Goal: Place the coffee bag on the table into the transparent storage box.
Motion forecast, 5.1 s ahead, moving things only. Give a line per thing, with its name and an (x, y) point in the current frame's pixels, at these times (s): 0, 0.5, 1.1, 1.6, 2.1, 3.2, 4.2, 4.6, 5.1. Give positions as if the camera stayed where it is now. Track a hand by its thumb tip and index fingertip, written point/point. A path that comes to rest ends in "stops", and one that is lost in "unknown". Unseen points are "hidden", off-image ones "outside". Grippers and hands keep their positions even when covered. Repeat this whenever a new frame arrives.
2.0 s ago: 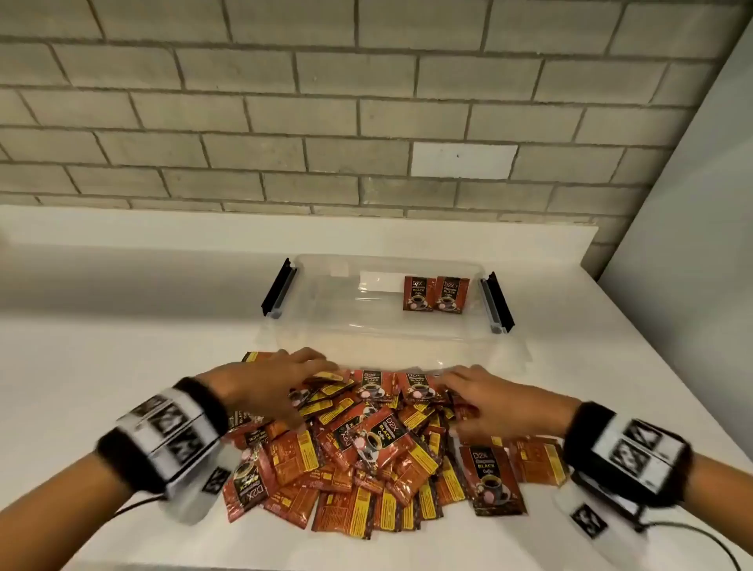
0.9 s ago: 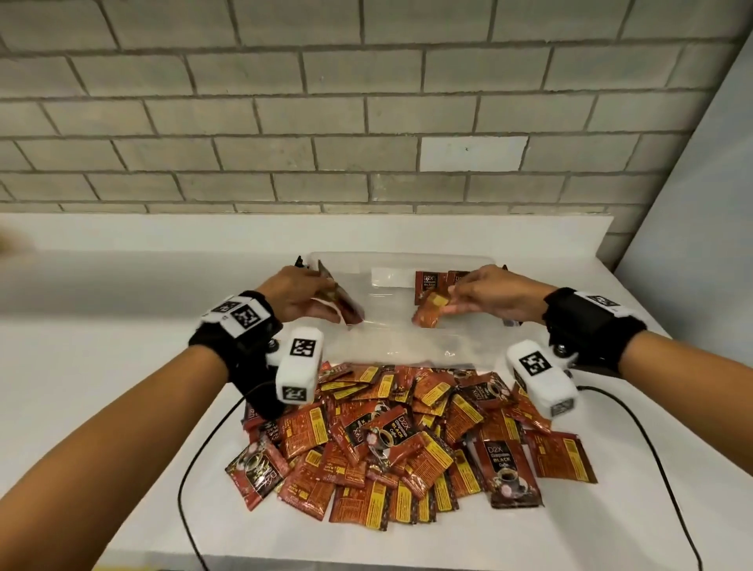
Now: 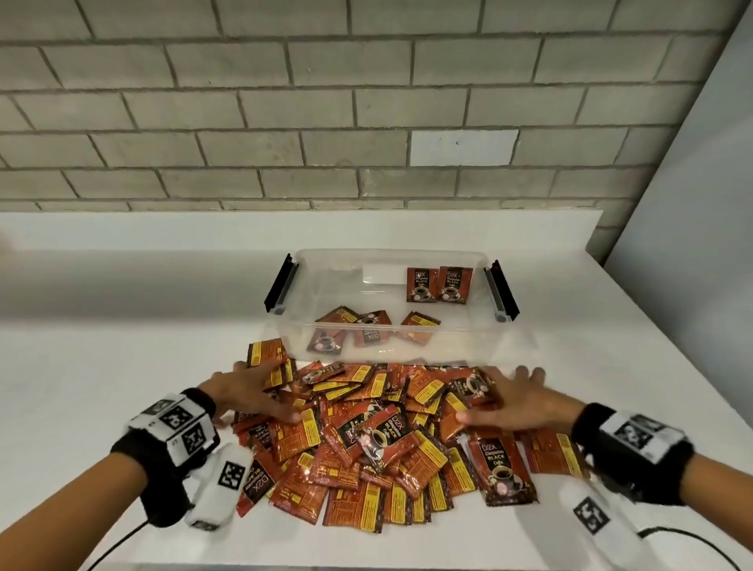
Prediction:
pile of red coffee sachets: (379, 440) (380, 417) (369, 372) (369, 372) (369, 372) (369, 372) (369, 372) (357, 403) (357, 422)
left hand: (304, 420)/(283, 359) (299, 365)/(271, 351) (260, 359)/(260, 369) (241, 269)/(253, 267) (328, 293)/(329, 302) (319, 352)/(328, 333) (237, 340)/(261, 328) (276, 389)/(262, 402) (329, 451)/(316, 370)
right hand: (453, 418)/(476, 366) (469, 404)/(488, 373) (495, 381)/(496, 373) (484, 281)/(475, 287) (448, 299)/(439, 299) (472, 419)/(459, 375) (466, 377)/(456, 364) (446, 380)/(455, 376) (436, 439)/(429, 390)

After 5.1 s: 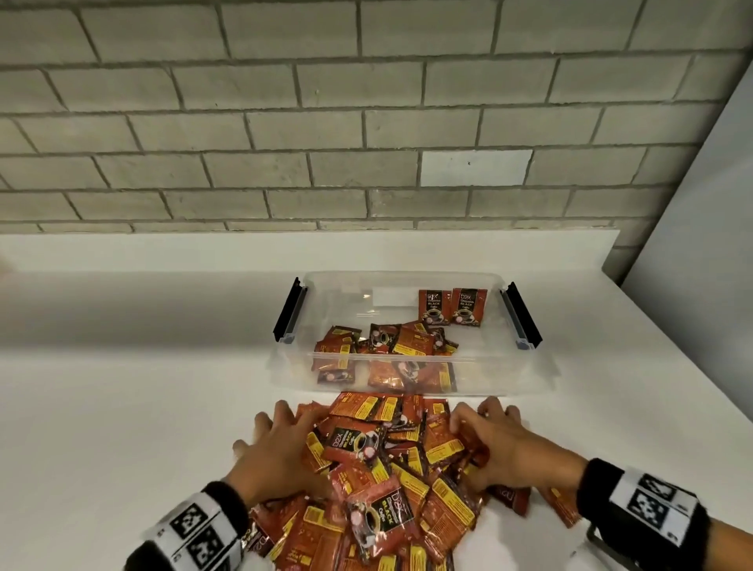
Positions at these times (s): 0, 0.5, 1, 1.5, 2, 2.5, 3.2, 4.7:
pile of red coffee sachets: (376, 483) (381, 477) (383, 462) (373, 490) (373, 490) (373, 490) (372, 490) (373, 499)
red sachet with yellow label: (562, 504) (562, 504) (562, 504) (562, 504) (562, 504) (562, 478) (435, 460) hidden
left hand: (340, 499)/(325, 405) (355, 441)/(319, 418) (330, 409)/(322, 410) (319, 303)/(320, 303) (335, 305)/(344, 312) (279, 488)/(279, 463) (332, 468)/(319, 429) (327, 511)/(305, 470)
right hand: (457, 486)/(447, 430) (435, 422)/(441, 405) (463, 434)/(461, 417) (466, 303)/(462, 304) (431, 314)/(428, 315) (547, 501)/(528, 447) (417, 468)/(433, 439) (425, 557)/(429, 452)

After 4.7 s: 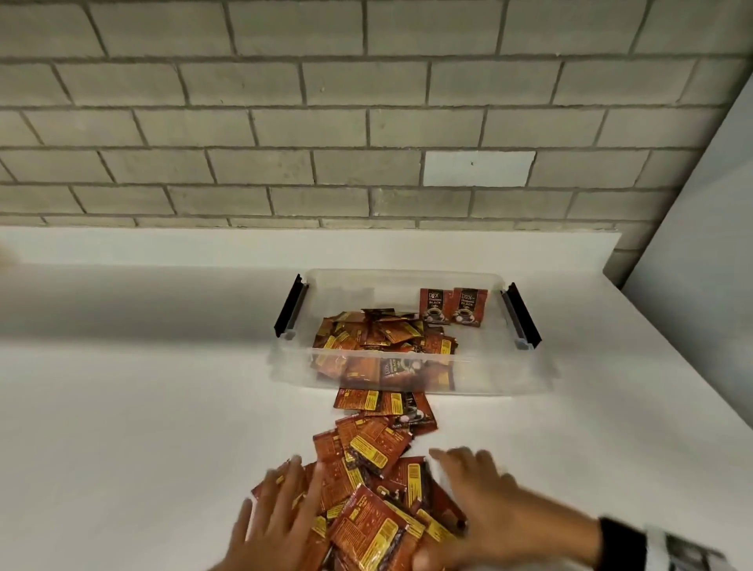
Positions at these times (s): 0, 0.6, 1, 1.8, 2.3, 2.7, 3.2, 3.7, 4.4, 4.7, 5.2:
pile of red coffee sachets: (371, 494) (371, 453) (383, 451) (385, 425) (385, 425) (384, 422) (387, 424) (372, 322) (378, 338) stops
red sachet with yellow label: hidden hidden hidden (424, 523) (424, 523) (424, 523) (424, 523) (424, 523) (426, 512) (416, 498) (389, 512)
left hand: (324, 505)/(303, 465) (376, 506)/(305, 414) (377, 443)/(345, 417) (343, 290)/(348, 289) (339, 387)/(307, 385) (376, 383)/(361, 391) (387, 410)/(372, 397) (344, 276)/(341, 282) (377, 440)/(392, 394) (349, 387)/(353, 384) (364, 538)/(342, 508)
right hand: (421, 553)/(427, 449) (397, 500)/(416, 436) (380, 457)/(393, 436) (423, 312)/(417, 313) (437, 397)/(435, 402) (388, 389)/(394, 394) (378, 410)/(390, 396) (392, 279)/(389, 275) (419, 530)/(430, 475) (404, 507)/(409, 475) (364, 547)/(376, 510)

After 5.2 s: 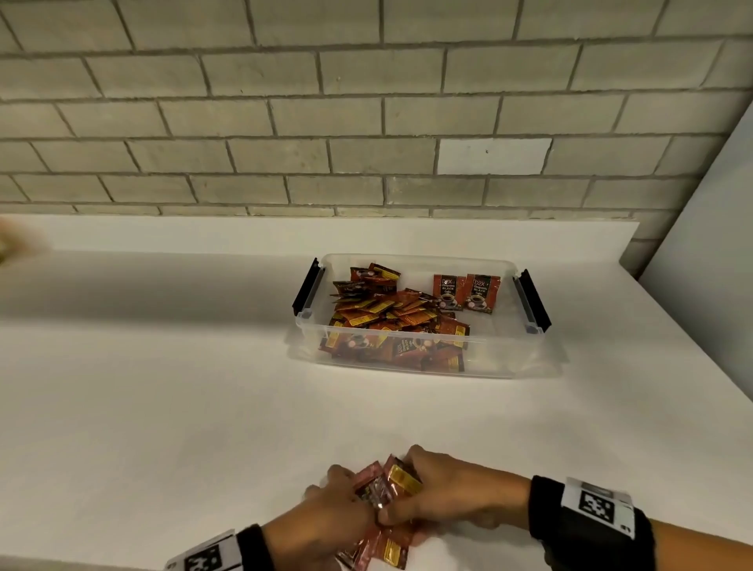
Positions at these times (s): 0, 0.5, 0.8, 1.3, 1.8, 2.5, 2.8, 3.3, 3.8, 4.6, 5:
clear plastic storage box: (421, 313) (421, 313) (421, 313) (435, 342) (443, 363) stops
pile of red coffee sachets: (392, 318) (392, 318) (392, 318) (392, 318) (410, 364) (386, 355) stops
red sachet with yellow label: (400, 483) (415, 369) (408, 292) hidden hidden hidden hidden hidden hidden hidden hidden
red sachet with yellow label: (382, 545) (400, 402) (400, 307) hidden hidden hidden hidden hidden hidden hidden hidden
left hand: (377, 505)/(356, 479) (409, 380)/(393, 349) (385, 275)/(379, 271) (397, 365)/(393, 388) (369, 347)/(339, 300) (369, 338)/(357, 306) (372, 379)/(372, 318) (372, 372)/(376, 323) (369, 366)/(368, 311) (366, 351)/(363, 305) (367, 353)/(362, 308)
right hand: (376, 512)/(388, 481) (389, 384)/(385, 354) (392, 286)/(400, 294) (448, 361)/(465, 383) (431, 354)/(445, 389) (409, 336)/(430, 362) (411, 318)/(430, 342) (403, 322)/(419, 346) (407, 322)/(418, 343) (425, 342)/(421, 353) (397, 346)/(387, 347)

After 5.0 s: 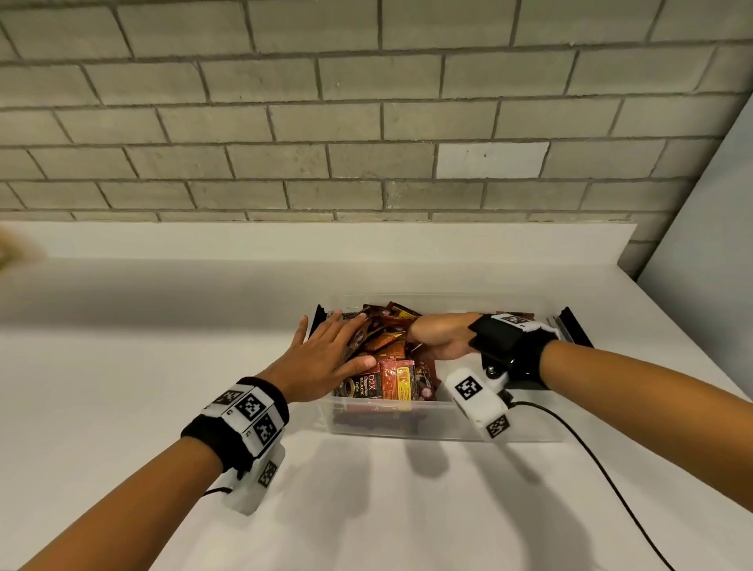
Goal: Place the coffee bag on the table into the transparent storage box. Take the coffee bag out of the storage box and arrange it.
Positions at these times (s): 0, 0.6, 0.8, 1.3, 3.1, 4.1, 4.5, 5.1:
small stack of coffee sachets: hidden (368, 373) (367, 373) (411, 342) (390, 383) (408, 331) (398, 334) (398, 335)
red and black coffee sachet: hidden hidden hidden hidden (459, 395) (514, 321) (511, 335) (508, 335)
left hand: (370, 358)/(364, 312) (356, 334)/(353, 306) (355, 333)/(355, 311) (340, 311)/(338, 287) (419, 396)/(419, 376) (422, 325)/(431, 323) (413, 328)/(423, 326) (413, 328)/(422, 325)
right hand: (399, 350)/(389, 351) (358, 378)/(360, 369) (366, 377)/(364, 363) (417, 341)/(417, 323) (473, 403)/(465, 407) (515, 300)/(509, 297) (514, 313)/(508, 312) (511, 306)/(505, 301)

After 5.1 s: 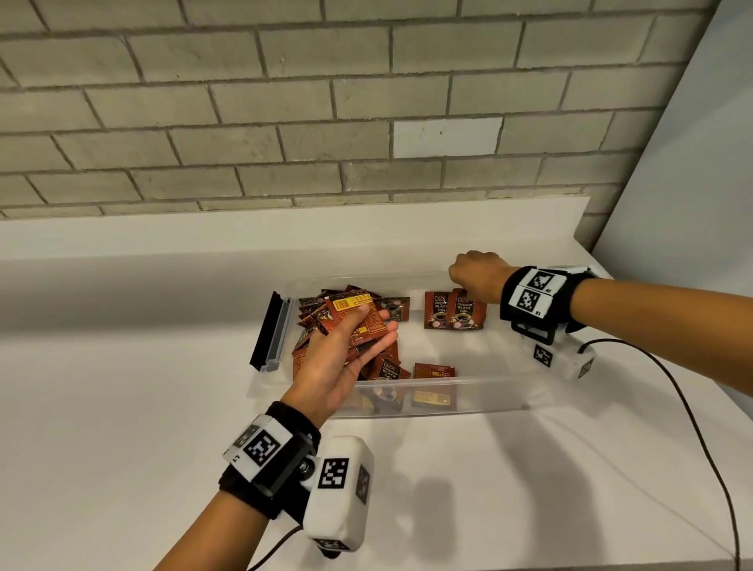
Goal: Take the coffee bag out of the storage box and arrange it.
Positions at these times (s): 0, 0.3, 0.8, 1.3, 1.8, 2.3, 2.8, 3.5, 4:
red and black coffee sachet: (467, 311) (466, 316) (466, 315) (467, 314) (471, 348) (471, 348) (471, 348) (472, 345) (467, 312)
right hand: (469, 282)/(464, 278) (459, 316)/(437, 319) (474, 318)/(448, 321) (461, 295)/(428, 299) (447, 283)/(443, 289) (432, 282)/(426, 285) (428, 296)/(431, 299) (472, 362)/(458, 335) (467, 298)/(450, 297)

